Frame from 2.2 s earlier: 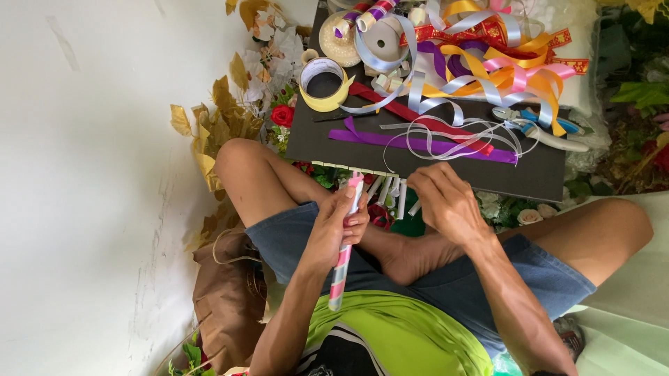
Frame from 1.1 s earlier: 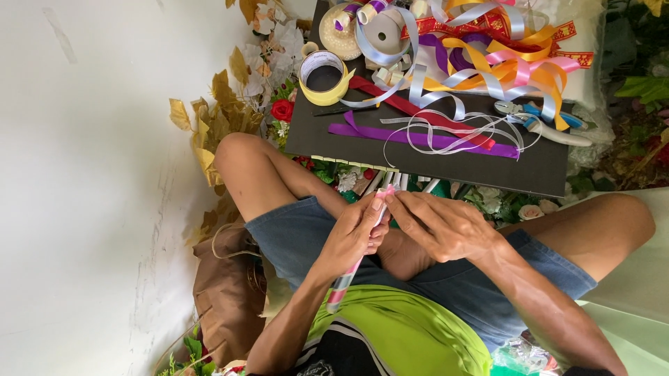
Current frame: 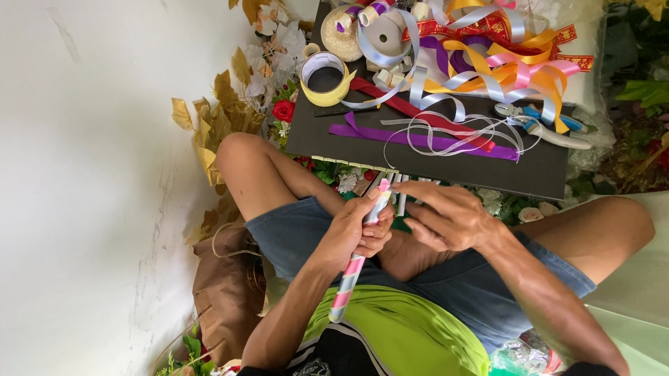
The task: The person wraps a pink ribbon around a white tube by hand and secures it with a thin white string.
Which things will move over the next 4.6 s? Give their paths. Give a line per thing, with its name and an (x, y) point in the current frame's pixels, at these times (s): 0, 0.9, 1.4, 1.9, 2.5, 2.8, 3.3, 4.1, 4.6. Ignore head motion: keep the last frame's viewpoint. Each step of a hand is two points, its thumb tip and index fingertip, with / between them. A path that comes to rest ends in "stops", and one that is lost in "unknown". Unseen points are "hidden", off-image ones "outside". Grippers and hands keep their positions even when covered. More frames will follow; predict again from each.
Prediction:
pink and silver ribbon-wrapped tube: (359, 252) (375, 195) (395, 183) (397, 179) (358, 206) (340, 208) (349, 215) (353, 208) (374, 205)
thin white string: hidden hidden hidden hidden hidden hidden (491, 10) outside (399, 194)
left hand: (371, 198)/(381, 218) (330, 157)/(340, 138) unknown
right hand: (407, 214)/(401, 210) (401, 228)/(385, 230) (416, 217)/(401, 220) (421, 217)/(405, 217) (373, 244)/(369, 247) (389, 222)/(383, 212) (497, 26)/(497, 21) outside (405, 205)/(410, 204)

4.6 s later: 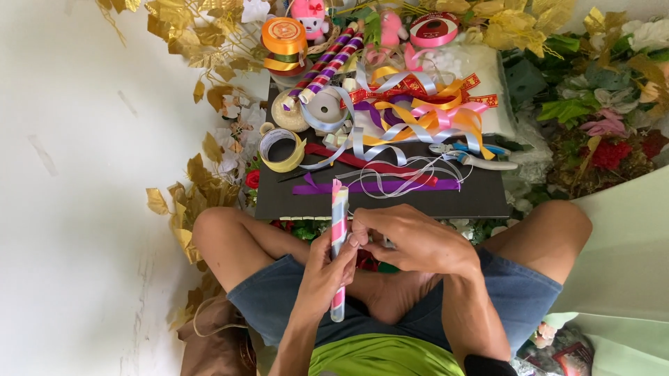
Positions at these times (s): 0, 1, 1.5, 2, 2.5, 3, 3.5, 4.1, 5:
pink and silver ribbon-wrapped tube: (339, 251) (310, 240) (277, 228) (356, 240) (367, 246) (371, 272) (378, 302) (382, 308) (368, 310)
thin white string: (358, 236) (357, 213) (362, 231) (353, 287) (358, 266) (358, 256) (364, 297) (369, 298) (353, 302)
left hand: (357, 235)/(357, 246) (328, 224)/(330, 232) (265, 214)/(285, 204) (340, 219)/(360, 204) (357, 223)/(365, 211) (359, 246)/(354, 209) (368, 268)/(367, 234) (375, 274)/(372, 242) (353, 273)/(355, 246)
right hand: (365, 245)/(366, 244) (395, 189)/(386, 190) (385, 238)/(367, 239) (357, 219)/(345, 215) (365, 211)/(359, 204) (366, 232)/(358, 227) (369, 262)/(365, 256) (381, 262)/(375, 260) (416, 226)/(409, 229)

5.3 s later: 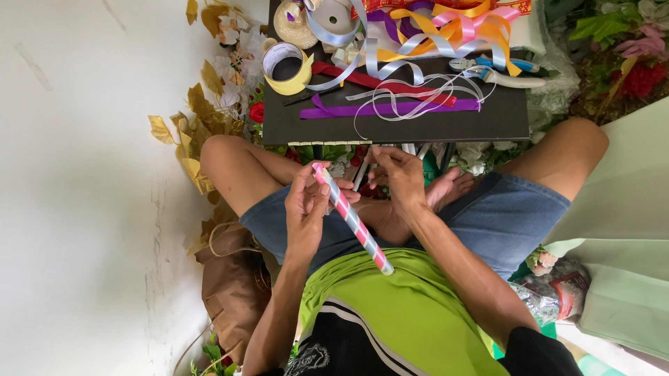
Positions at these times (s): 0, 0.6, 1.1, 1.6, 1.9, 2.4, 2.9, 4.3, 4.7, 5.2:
pink and silver ribbon-wrapped tube: (352, 219) (346, 222) (352, 224) (361, 231) (361, 232) (363, 234) (367, 237) (370, 234) (365, 203) (383, 199)
thin white string: (334, 207) (335, 216) (339, 218) (345, 221) (344, 222) (347, 224) (351, 224) (355, 225) (347, 211) (354, 214)
left hand: (326, 187)/(327, 162) (321, 189)/(322, 164) (327, 192)/(329, 168) (341, 197)/(339, 173) (349, 199)/(349, 173) (353, 202)/(352, 176) (357, 205)/(353, 176) (362, 203)/(357, 164) (346, 182)/(337, 158) (360, 185)/(366, 190)
right hand: (377, 150)/(372, 152) (368, 142)/(369, 145) (368, 142)/(368, 148) (353, 193)/(356, 190) (350, 192)/(351, 188) (348, 193)/(350, 188) (352, 201)/(356, 188) (361, 196)/(354, 179) (372, 227)/(365, 219) (388, 217)/(381, 213)

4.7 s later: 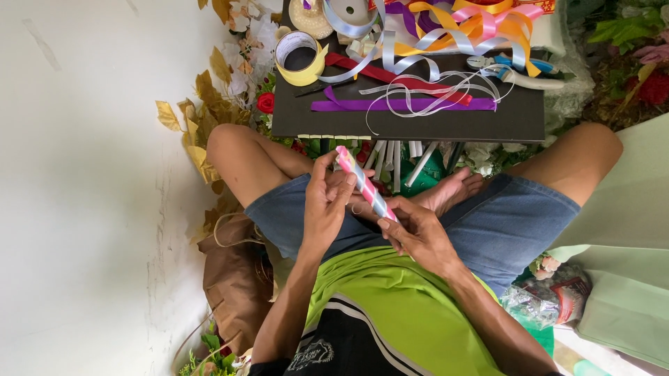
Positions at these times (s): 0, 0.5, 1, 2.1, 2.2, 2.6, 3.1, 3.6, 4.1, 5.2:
pink and silver ribbon-wrapped tube: (375, 200) (393, 196) (395, 196) (396, 201) (396, 202) (396, 204) (392, 206) (396, 209) (406, 205) (407, 210)
thin white string: (356, 207) (364, 210) (368, 206) (368, 209) (368, 209) (368, 209) (367, 205) (373, 204) (383, 186) (383, 191)
left hand: (357, 177)/(349, 152) (372, 181)/(377, 186) (369, 179)/(373, 189) (368, 180)/(372, 190) (369, 180)/(373, 191) (373, 178)/(375, 191) (372, 179)/(374, 191) (376, 184)/(379, 193) (381, 187)/(385, 198) (385, 188)/(389, 199)
right hand: (380, 223)/(374, 215) (398, 214)/(390, 210) (402, 211)/(394, 209) (403, 213)/(395, 217) (403, 214)/(395, 218) (405, 216)/(392, 216) (385, 230)/(397, 177) (389, 213)/(382, 177) (400, 214)/(392, 160) (396, 209)/(398, 162)

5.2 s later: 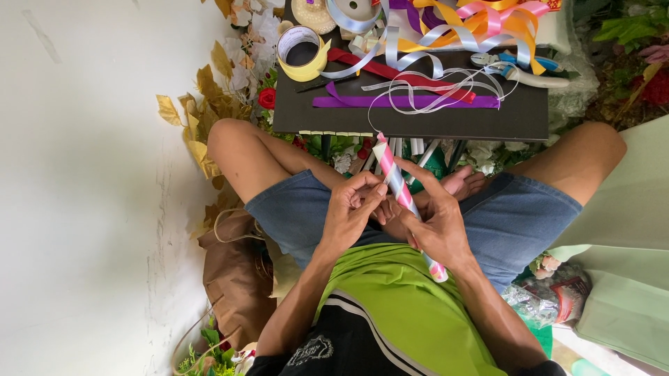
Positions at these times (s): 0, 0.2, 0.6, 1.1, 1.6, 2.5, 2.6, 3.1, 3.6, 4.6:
pink and silver ribbon-wrapped tube: (409, 208) (409, 209) (408, 213) (395, 193) (430, 206) (419, 154) (403, 125) (370, 65) (368, 49) (382, 52)
thin white string: (385, 188) (385, 188) (387, 189) (391, 190) (395, 191) (389, 199) (375, 184) (366, 134) (367, 117) (381, 111)
left hand: (387, 186)/(391, 196) (387, 186)/(391, 195) (388, 187)/(389, 200) (392, 193)/(394, 199) (382, 203)/(382, 178) (371, 182)/(376, 200) (357, 161)/(367, 179) (339, 131)/(358, 149) (337, 122)/(357, 139) (342, 121)/(366, 141)
right hand: (397, 207)/(400, 160) (396, 207)/(399, 159) (392, 212)/(392, 158) (388, 186)/(383, 158) (402, 216)/(388, 174) (408, 191)/(410, 151) (414, 169)/(418, 158) (368, 117)/(347, 123) (370, 109)/(374, 120) (381, 99)/(386, 106)

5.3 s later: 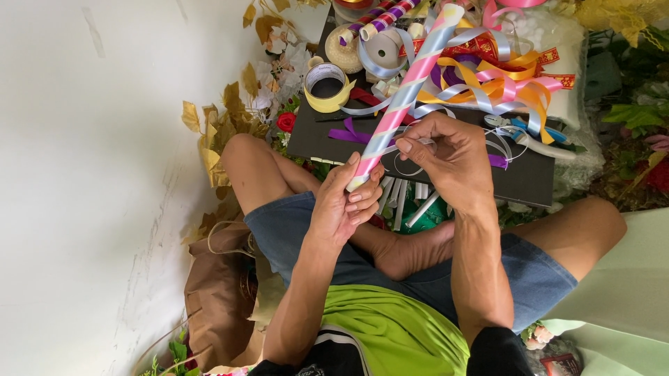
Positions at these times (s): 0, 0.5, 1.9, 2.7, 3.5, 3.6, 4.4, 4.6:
pink and silver ribbon-wrapped tube: (405, 97) (409, 97) (419, 100) (397, 107) (383, 113) (383, 112) (392, 115) (394, 115)
thin white string: (399, 153) (402, 160) (407, 162) (383, 181) (389, 149) (389, 148) (393, 152) (395, 153)
right hand: (396, 138)/(399, 145) (395, 136)/(400, 144) (395, 148)/(405, 151) (381, 154)/(385, 157) (396, 139)/(397, 144) stops

